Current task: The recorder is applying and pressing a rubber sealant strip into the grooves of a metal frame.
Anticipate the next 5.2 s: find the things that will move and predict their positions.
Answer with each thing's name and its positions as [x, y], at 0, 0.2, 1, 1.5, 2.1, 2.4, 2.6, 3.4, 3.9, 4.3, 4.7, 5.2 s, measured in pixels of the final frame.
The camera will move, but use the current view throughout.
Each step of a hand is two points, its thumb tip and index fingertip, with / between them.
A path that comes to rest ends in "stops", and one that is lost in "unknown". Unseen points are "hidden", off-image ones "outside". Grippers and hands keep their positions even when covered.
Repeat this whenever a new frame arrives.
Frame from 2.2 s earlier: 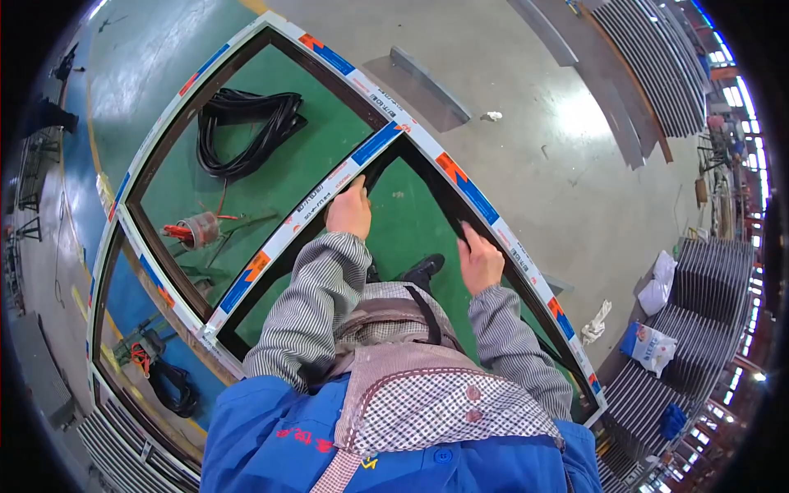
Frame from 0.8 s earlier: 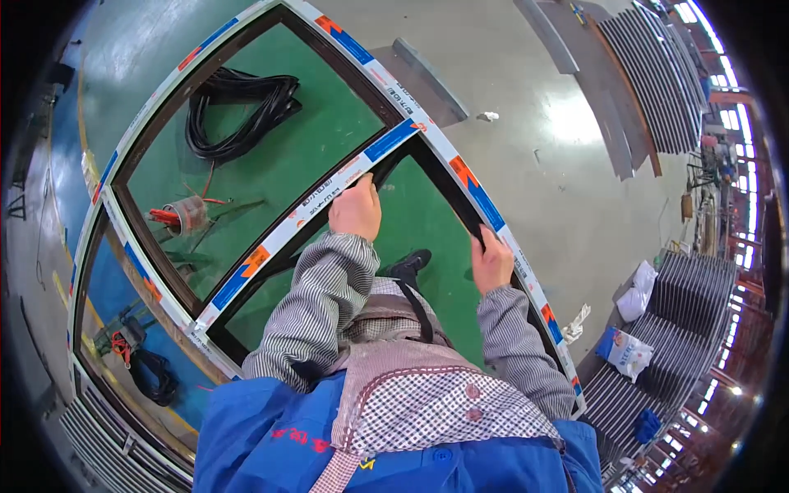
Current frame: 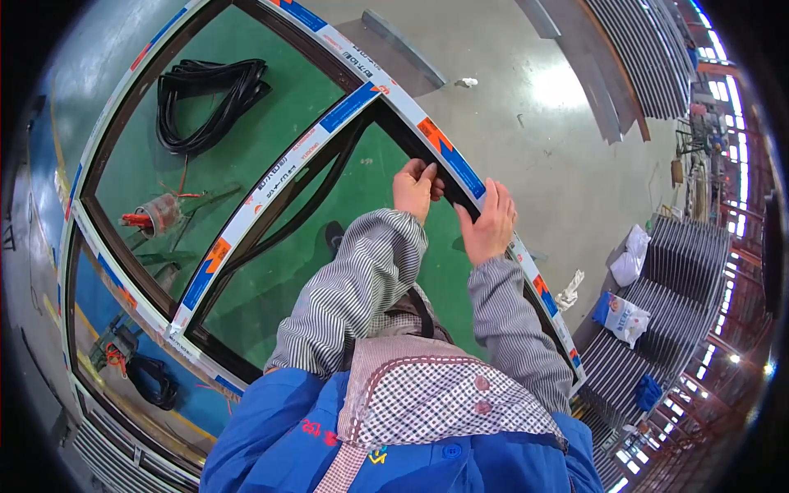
black rubber sealant strip: [343, 154] [343, 152] [351, 154] [356, 137] [358, 129] [356, 144] [371, 166] [358, 148] [379, 156] [361, 142] [357, 148] [362, 142]
left hand: [433, 164]/[432, 174] [431, 161]/[427, 176] [434, 167]/[431, 178] [420, 155]/[444, 127] [420, 158]/[439, 128] [358, 178]/[338, 146] [361, 192]/[350, 170] [344, 155]/[336, 147] [358, 175]/[355, 155] [344, 156]/[342, 142] [344, 164]/[343, 151] [347, 151]/[344, 139]
right hand: [462, 206]/[490, 179] [451, 195]/[478, 162] [447, 185]/[467, 159] [437, 173]/[457, 148] [433, 170]/[452, 153] [416, 150]/[437, 124] [416, 148]/[433, 122] [407, 133]/[428, 118] [405, 124]/[423, 112] [397, 126]/[421, 106] [405, 142]/[423, 115] [403, 123]/[423, 111]

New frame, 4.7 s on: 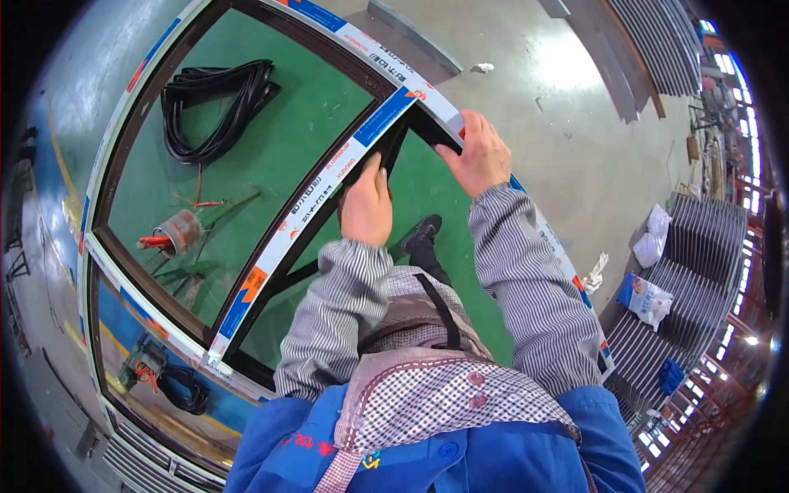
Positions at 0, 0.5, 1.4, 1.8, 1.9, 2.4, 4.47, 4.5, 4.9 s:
black rubber sealant strip: [390, 150] [395, 144] [394, 143] [391, 145] [392, 146] [400, 135] [328, 239] stops
left hand: [383, 174]/[380, 159] [385, 160]/[380, 146] [388, 166]/[382, 148] [382, 163]/[377, 151] [382, 161]/[377, 149] [401, 175]/[394, 144] [174, 191]/[173, 196] [174, 193]/[173, 198] [167, 214]/[164, 223]
right hand: [444, 148]/[463, 119] [442, 128]/[463, 114] [432, 120]/[446, 99] [433, 121]/[449, 98] [431, 120]/[449, 99] [429, 115]/[446, 101] [452, 129]/[463, 118] [452, 130]/[463, 119] [448, 128]/[459, 112]

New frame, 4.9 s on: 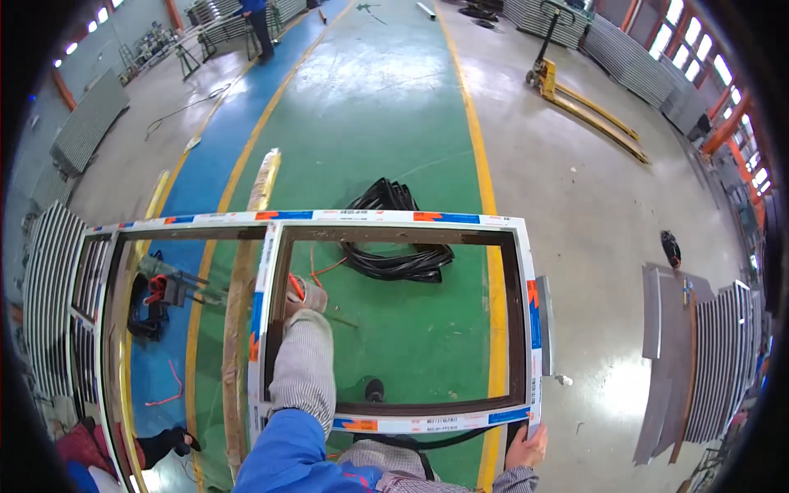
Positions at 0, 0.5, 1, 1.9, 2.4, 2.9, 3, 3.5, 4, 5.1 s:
red-handled roller tool: [296, 287] [341, 376] outside [281, 468] outside outside [284, 467] outside outside outside
left hand: [315, 279]/[305, 277] [336, 343]/[327, 333] [305, 487]/[282, 474] [254, 440]/[235, 424] [256, 442]/[238, 425] [252, 444]/[231, 425] [258, 464]/[234, 444] outside outside outside
right hand: [525, 430]/[538, 425] [504, 441]/[524, 426] [357, 477]/[352, 474] [278, 472]/[278, 469] outside outside [273, 465]/[277, 464] [267, 486]/[270, 484] outside outside

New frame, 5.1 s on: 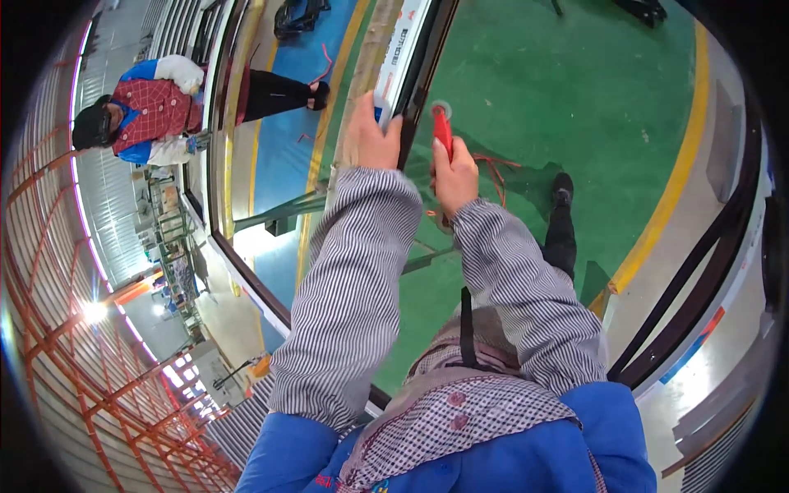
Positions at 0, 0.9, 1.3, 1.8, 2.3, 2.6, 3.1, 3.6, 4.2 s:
red-handled roller tool: [443, 141] [479, 8] [422, 179] [469, 8] [473, 44] [391, 263] [390, 242] [389, 243] [384, 238]
black rubber sealant strip: [409, 117] [409, 117] [409, 117] [409, 117] [409, 117] [409, 117] [409, 117] [371, 258] [368, 260]
left hand: [401, 114]/[377, 93] [394, 107]/[382, 84] [392, 118]/[373, 92] [383, 152]/[360, 122] [372, 170]/[351, 141] [376, 171]/[345, 137] [375, 288]/[331, 261] [358, 274]/[338, 257] [357, 270]/[337, 256]
right hand: [442, 141]/[444, 147] [459, 1]/[466, 21] [416, 186]/[422, 193] [454, 15]/[449, 33] [443, 19]/[449, 34] [392, 245]/[396, 238] [376, 252]/[386, 247] [371, 249]/[379, 246] [370, 248]/[378, 241]

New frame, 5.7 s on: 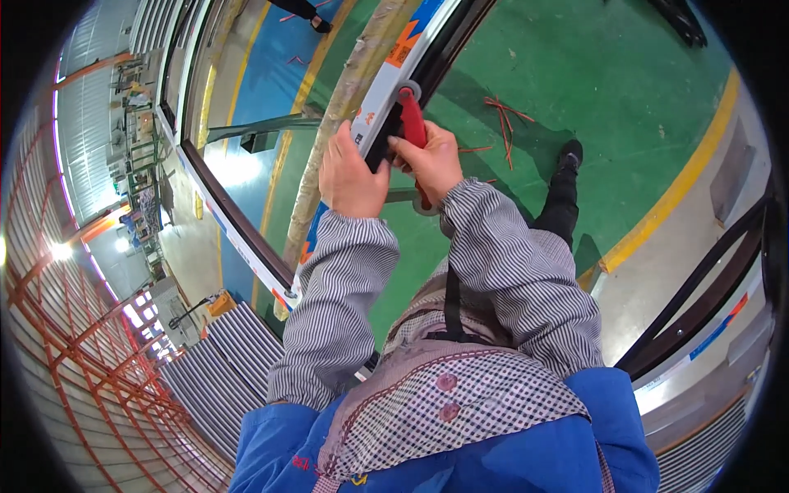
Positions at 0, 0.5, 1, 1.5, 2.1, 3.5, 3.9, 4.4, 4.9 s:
red-handled roller tool: [415, 133] [392, 172] [393, 136] [375, 172] [394, 117] [403, 135] outside [424, 109] [449, 82]
black rubber sealant strip: [381, 148] [400, 112] stops
left hand: [383, 160]/[346, 124] [369, 147]/[339, 110] [400, 63]/[381, 32] [392, 63]/[375, 40] [363, 46]/[370, 39] [397, 70]/[382, 29] [397, 66]/[381, 28] [354, 171]/[331, 134] [361, 169]/[338, 142]
right hand: [388, 140]/[396, 132] [384, 185]/[387, 188] [388, 137]/[387, 146] [373, 168]/[376, 174] [381, 127]/[391, 127] [407, 120]/[409, 123] outside [409, 122]/[411, 130] [430, 91]/[427, 106]

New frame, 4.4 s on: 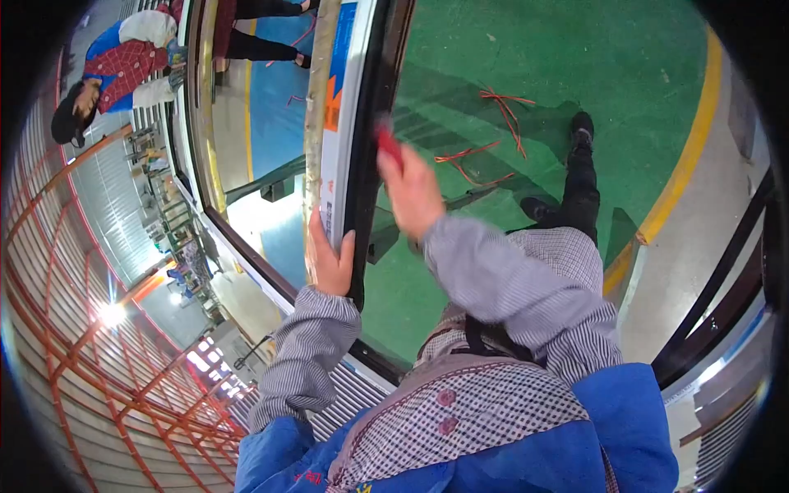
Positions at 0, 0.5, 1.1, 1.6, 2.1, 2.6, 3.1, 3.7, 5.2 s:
red-handled roller tool: [391, 150] [409, 114] [389, 205] outside [419, 147] outside [313, 176] [343, 282] [336, 282]
black rubber sealant strip: [362, 185] [362, 185] [362, 185] [362, 185] [362, 185] [362, 185] [362, 185] [362, 185] [340, 259]
left hand: [346, 227]/[315, 198] [352, 223]/[325, 203] [358, 221]/[329, 202] [358, 219]/[330, 200] [366, 220]/[338, 204] [367, 219]/[339, 208] [316, 174]/[321, 146] [339, 268]/[352, 267] [339, 271]/[349, 269]
right hand: [378, 170]/[387, 174] [391, 130]/[396, 144] [383, 210]/[394, 211] outside [406, 143]/[413, 154] outside [291, 190]/[301, 191] [336, 244]/[313, 249] [338, 257]/[312, 263]

